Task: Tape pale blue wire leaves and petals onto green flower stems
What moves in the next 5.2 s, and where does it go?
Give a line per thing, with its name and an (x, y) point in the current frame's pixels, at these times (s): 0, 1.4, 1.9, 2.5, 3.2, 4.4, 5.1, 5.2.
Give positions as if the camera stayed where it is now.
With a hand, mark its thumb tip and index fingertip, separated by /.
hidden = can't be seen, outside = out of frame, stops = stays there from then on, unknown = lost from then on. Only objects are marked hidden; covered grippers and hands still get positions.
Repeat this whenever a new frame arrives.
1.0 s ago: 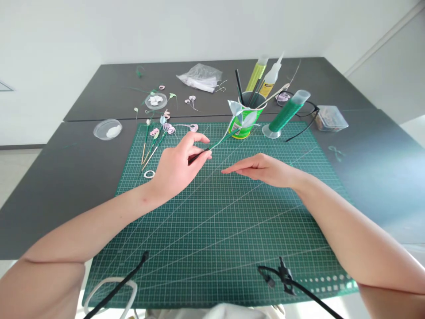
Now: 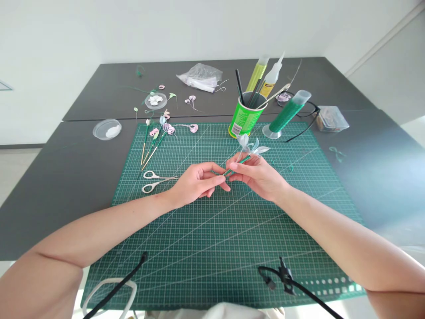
green stem with pale blue leaves: (235, 167) (223, 154) (233, 175) (244, 199) (244, 198) (249, 200) (228, 157) (225, 156)
left hand: (228, 180)/(227, 178) (219, 163)/(221, 165) (226, 183)/(226, 189) (230, 203)/(231, 209) (233, 200)/(229, 217) (231, 207)/(232, 207) (218, 168)/(218, 167) (216, 167)/(217, 162)
right hand: (228, 165)/(231, 166) (227, 171)/(228, 179) (245, 176)/(238, 184) (243, 168)/(226, 169) (246, 179)/(232, 176) (239, 168)/(225, 171) (237, 176)/(229, 180) (237, 182)/(228, 185)

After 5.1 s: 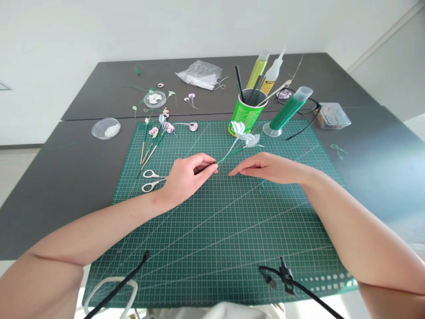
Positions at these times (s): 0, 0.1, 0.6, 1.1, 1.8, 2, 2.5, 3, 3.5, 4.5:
green stem with pale blue leaves: (227, 155) (225, 154) (221, 153) (229, 166) (240, 187) (243, 194) (247, 194) (247, 195) (226, 155) (223, 152)
left hand: (217, 167)/(218, 165) (216, 165)/(217, 160) (213, 162)/(214, 159) (213, 169)/(216, 167) (225, 188)/(228, 187) (227, 195)/(231, 195) (228, 195)/(229, 194) (229, 193)/(228, 192) (219, 168)/(216, 168) (216, 160)/(218, 166)
right hand: (237, 175)/(228, 178) (237, 180)/(228, 184) (240, 201)/(230, 207) (249, 183)/(232, 183) (249, 165)/(231, 160) (248, 164)/(230, 160) (248, 154)/(236, 153) (241, 160)/(231, 161) (237, 167)/(229, 169) (254, 138)/(253, 137)

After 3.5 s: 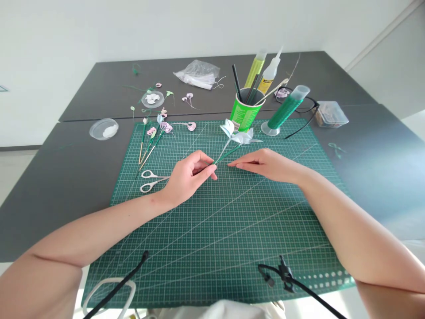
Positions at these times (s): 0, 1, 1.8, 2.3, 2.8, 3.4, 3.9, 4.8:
green stem with pale blue leaves: (223, 154) (220, 151) (224, 158) (223, 158) (213, 148) (203, 143) (205, 144) (217, 152)
left hand: (216, 168)/(214, 168) (214, 160)/(216, 166) (219, 165)/(217, 173) (219, 163)/(217, 172) (212, 155)/(213, 161) (203, 145)/(209, 150) (205, 147)/(208, 153) (216, 156)/(215, 164)
right hand: (235, 167)/(227, 169) (251, 138)/(251, 136) (219, 164)/(218, 163) (223, 162)/(216, 156) (223, 171)/(220, 169) (325, 106)/(330, 124) (353, 101)/(352, 103) (223, 168)/(215, 157)

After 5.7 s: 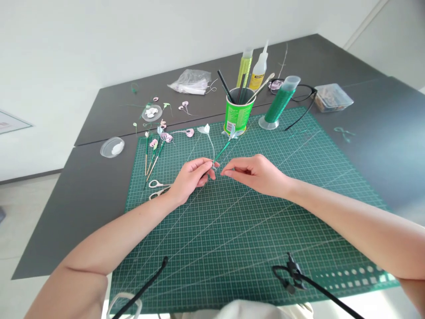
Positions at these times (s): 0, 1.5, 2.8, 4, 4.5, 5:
green stem with pale blue leaves: (217, 156) (239, 194) (247, 196) (230, 169) (232, 172) (227, 163)
left hand: (215, 162)/(218, 169) (227, 198)/(219, 210) (227, 198)/(229, 195) (222, 177)/(223, 178) (224, 180)/(223, 181) (223, 174)/(222, 175)
right hand: (225, 173)/(224, 179) (240, 174)/(228, 171) (241, 170)/(235, 173) (250, 141)/(239, 149) (251, 142)/(245, 140) (263, 125)/(260, 124)

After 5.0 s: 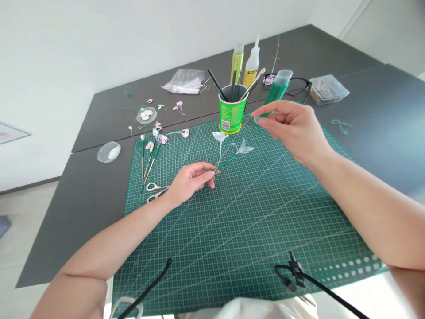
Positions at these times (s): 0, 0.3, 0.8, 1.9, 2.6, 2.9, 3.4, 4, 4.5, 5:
green stem with pale blue leaves: (222, 162) (210, 154) (214, 156) (216, 158) (219, 158) (219, 158) (218, 159) (227, 173) (236, 184) (241, 189)
left hand: (218, 174)/(217, 174) (209, 162)/(211, 165) (213, 165)/(215, 168) (213, 165)/(213, 166) (218, 168)/(215, 168) (217, 169)/(216, 168) (213, 171)/(213, 168) (216, 177)/(219, 174) (222, 187)/(226, 184) (226, 193)/(231, 191)
right hand: (256, 122)/(252, 121) (255, 124)/(250, 125) (230, 158)/(221, 148) (223, 172)/(216, 175) (227, 176)/(218, 179) (227, 176)/(219, 179) (226, 184)/(220, 186) (242, 168)/(220, 168) (243, 159)/(222, 157) (245, 164)/(220, 162)

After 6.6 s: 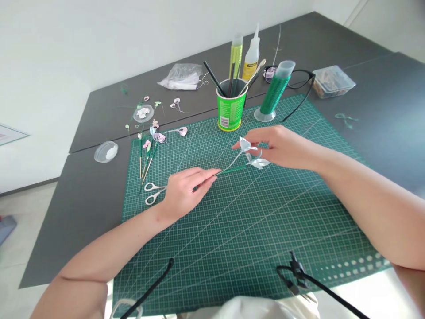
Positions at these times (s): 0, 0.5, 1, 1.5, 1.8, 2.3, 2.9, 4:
green stem with pale blue leaves: (230, 168) (221, 159) (222, 161) (220, 157) (220, 158) (221, 158) (213, 154) (228, 167)
left hand: (215, 178)/(221, 173) (210, 169)/(215, 165) (210, 170)/(215, 166) (209, 168)/(214, 164) (209, 168)/(214, 164) (210, 169)/(215, 165) (207, 163)/(210, 160) (215, 174)/(219, 171)
right hand: (246, 149)/(236, 153) (239, 154)/(246, 149) (236, 151)/(237, 155) (249, 131)/(248, 138) (250, 125)/(253, 133) (280, 90)/(279, 109) (251, 120)/(259, 125) (322, 74)/(298, 66)

